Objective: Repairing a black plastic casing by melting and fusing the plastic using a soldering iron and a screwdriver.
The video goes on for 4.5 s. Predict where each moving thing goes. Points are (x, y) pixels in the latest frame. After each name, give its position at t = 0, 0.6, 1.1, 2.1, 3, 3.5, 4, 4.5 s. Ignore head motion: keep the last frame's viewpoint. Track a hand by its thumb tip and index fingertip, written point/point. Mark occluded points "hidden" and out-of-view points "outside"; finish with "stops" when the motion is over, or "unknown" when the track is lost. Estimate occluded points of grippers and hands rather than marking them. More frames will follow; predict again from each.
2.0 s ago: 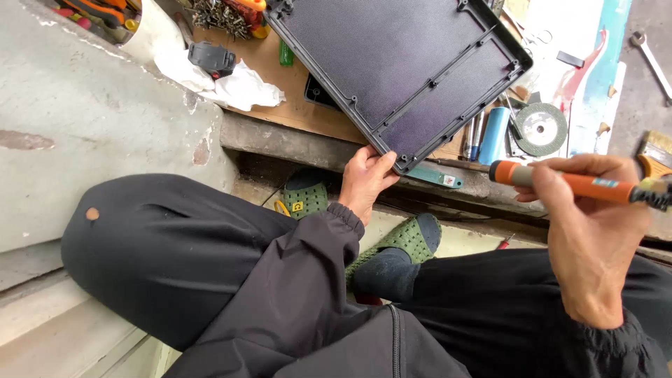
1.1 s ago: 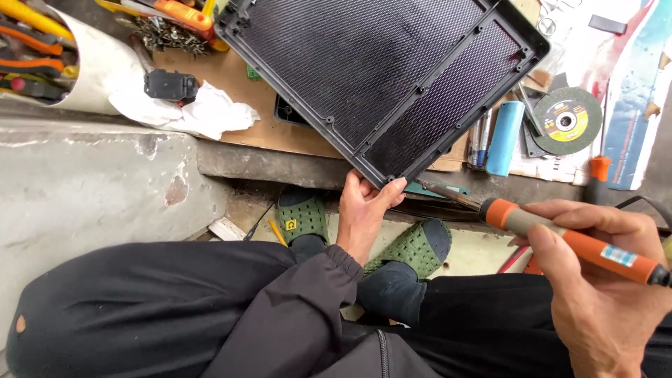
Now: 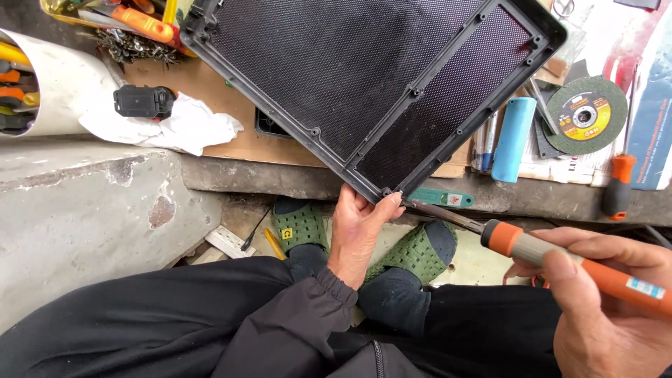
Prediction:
black plastic casing with mesh panel: (370, 53) (373, 51) (370, 55) (370, 57) (368, 57) (368, 70) (368, 98) (358, 110)
orange and grey soldering iron: (546, 254) (547, 253) (536, 248) (531, 246) (534, 246) (567, 261) (646, 303) outside
left hand: (393, 202)/(380, 181) (379, 200)/(381, 183) (376, 202)/(380, 183) (383, 206)/(380, 183) (382, 203)/(378, 184) (369, 205)/(383, 193) (372, 227)/(392, 208) (374, 236)/(396, 224)
right hand: (558, 259)/(586, 250) (574, 258)/(595, 251) (555, 254)/(586, 247) (543, 250)/(576, 244) (547, 252)/(586, 246) (575, 255)/(611, 251) outside outside

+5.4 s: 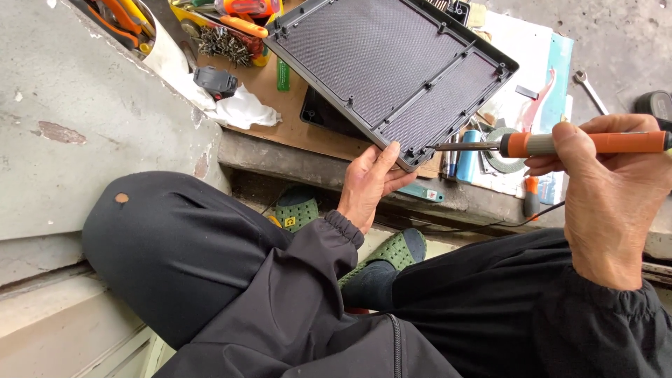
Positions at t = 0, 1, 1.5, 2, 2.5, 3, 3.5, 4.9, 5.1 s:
orange and grey soldering iron: (548, 145) (543, 143) (542, 142) (540, 142) (537, 142) (536, 142) (533, 142) (524, 139) (524, 139)
right hand: (559, 127)/(588, 129) (554, 127)/(583, 126) (552, 125)/(581, 128) (549, 124)/(578, 128) (547, 126)/(574, 127) (544, 125)/(571, 127) (543, 126)/(567, 130) (533, 124)/(556, 125) (534, 124)/(557, 123)

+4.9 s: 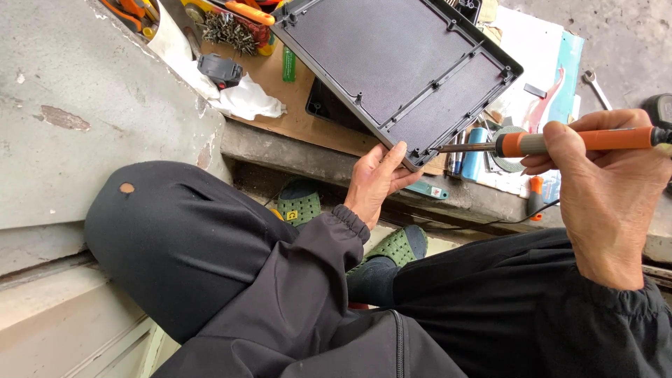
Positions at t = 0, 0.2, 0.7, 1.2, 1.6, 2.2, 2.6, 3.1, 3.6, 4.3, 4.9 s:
black plastic casing with mesh panel: (395, 66) (395, 67) (395, 66) (395, 67) (396, 66) (398, 69) (392, 71) (390, 71) (387, 69) (385, 72) (383, 74)
orange and grey soldering iron: (542, 143) (542, 143) (541, 142) (540, 142) (540, 140) (528, 135) (497, 154) (486, 162) (485, 167) (475, 180) (465, 168)
left hand: (402, 150)/(409, 151) (402, 149)/(409, 152) (402, 149)/(409, 152) (401, 150)/(408, 151) (403, 150)/(410, 152) (400, 155)/(408, 155) (393, 159)/(398, 158) (390, 159)/(393, 159) (388, 157)/(393, 156) (387, 159)/(393, 163) (386, 161)/(393, 166)
right hand: (552, 128)/(576, 130) (553, 127)/(577, 128) (551, 127)/(575, 128) (549, 128)/(573, 129) (550, 123)/(573, 126) (534, 122)/(542, 124) (489, 153)/(496, 146) (478, 165)/(488, 155) (479, 169)/(495, 160) (464, 175)/(487, 178) (459, 163)/(475, 161)

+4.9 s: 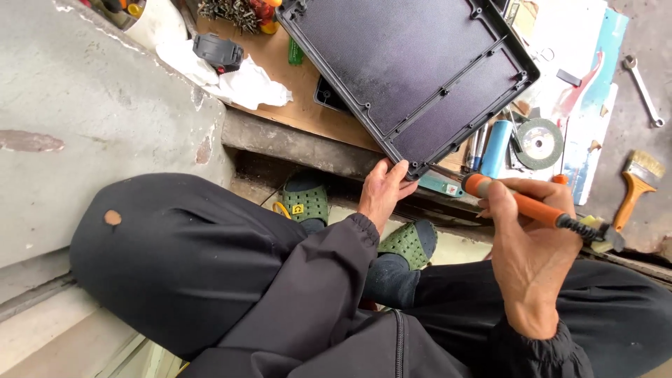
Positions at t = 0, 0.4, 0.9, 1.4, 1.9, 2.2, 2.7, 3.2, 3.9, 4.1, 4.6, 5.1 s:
black plastic casing with mesh panel: (406, 63) (405, 64) (408, 65) (407, 64) (406, 64) (406, 65) (404, 65) (403, 64) (430, 53) (434, 56) stops
orange and grey soldering iron: (496, 195) (536, 194) (526, 179) (514, 173) (507, 171) (507, 171) (493, 171) (480, 170) (608, 207) (612, 218) stops
left hand: (402, 164)/(409, 168) (400, 166)/(406, 167) (399, 165)/(407, 169) (399, 164)/(407, 168) (398, 165)/(408, 168) (398, 164)/(408, 169) (398, 164)/(406, 168) (400, 163)/(409, 168) (427, 169)/(430, 160) (424, 165)/(424, 158) (426, 166)/(424, 164) (427, 167)/(424, 167)
right hand: (489, 189)/(509, 188) (535, 198)/(548, 189) (525, 201)/(554, 169) (512, 195)/(539, 169) (505, 193)/(531, 166) (506, 192)/(531, 167) (490, 188)/(505, 173) (479, 188)/(493, 170) (602, 215)/(646, 203) (603, 227)/(645, 215) (602, 230)/(642, 222) (595, 225)/(636, 217)

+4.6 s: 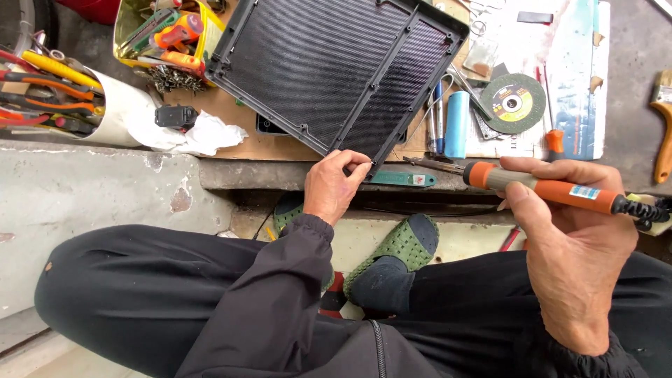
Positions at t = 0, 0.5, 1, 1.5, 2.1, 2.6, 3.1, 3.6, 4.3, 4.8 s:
left hand: (366, 168)/(365, 166) (367, 169)/(366, 170) (373, 167)/(373, 167) (383, 165)/(384, 161) (386, 153)/(387, 148) (382, 153)/(383, 152) (380, 158)/(379, 157) (389, 155)/(390, 154) (393, 155)/(402, 152) (407, 148)/(411, 144)
right hand: (511, 195)/(548, 176) (503, 192)/(541, 172) (498, 187)/(535, 171) (498, 192)/(527, 178) (512, 186)/(541, 167) (519, 186)/(542, 167) (521, 187)/(542, 166) (516, 187)/(536, 165) (513, 189)/(542, 173) (514, 190)/(543, 180)

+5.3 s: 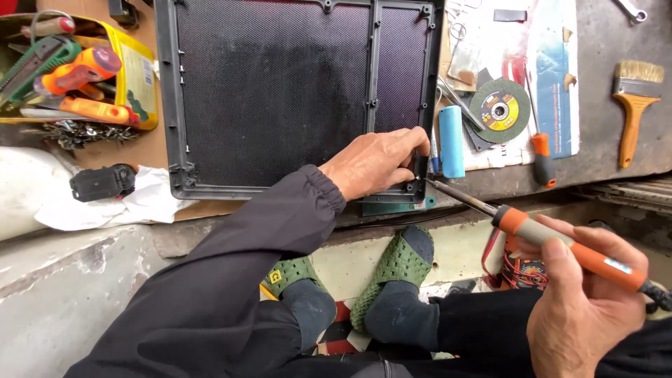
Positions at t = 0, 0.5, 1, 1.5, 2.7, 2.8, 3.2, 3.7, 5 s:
orange and grey soldering iron: (544, 236) (544, 235) (543, 236) (538, 233) (533, 237) (531, 237) (528, 231) (535, 226) (527, 227)
left hand: (404, 176)/(420, 151) (408, 178)/(411, 152) (411, 168)/(416, 161) (409, 175)/(409, 176) (411, 172)/(410, 172) stops
right hand: (553, 249)/(592, 235) (561, 242)/(590, 231) (563, 242)/(590, 234) (553, 241)/(580, 230) (537, 246)/(580, 244) (535, 249)/(578, 245) (532, 245)/(573, 235) (538, 234)/(576, 223) (529, 237)/(567, 226)

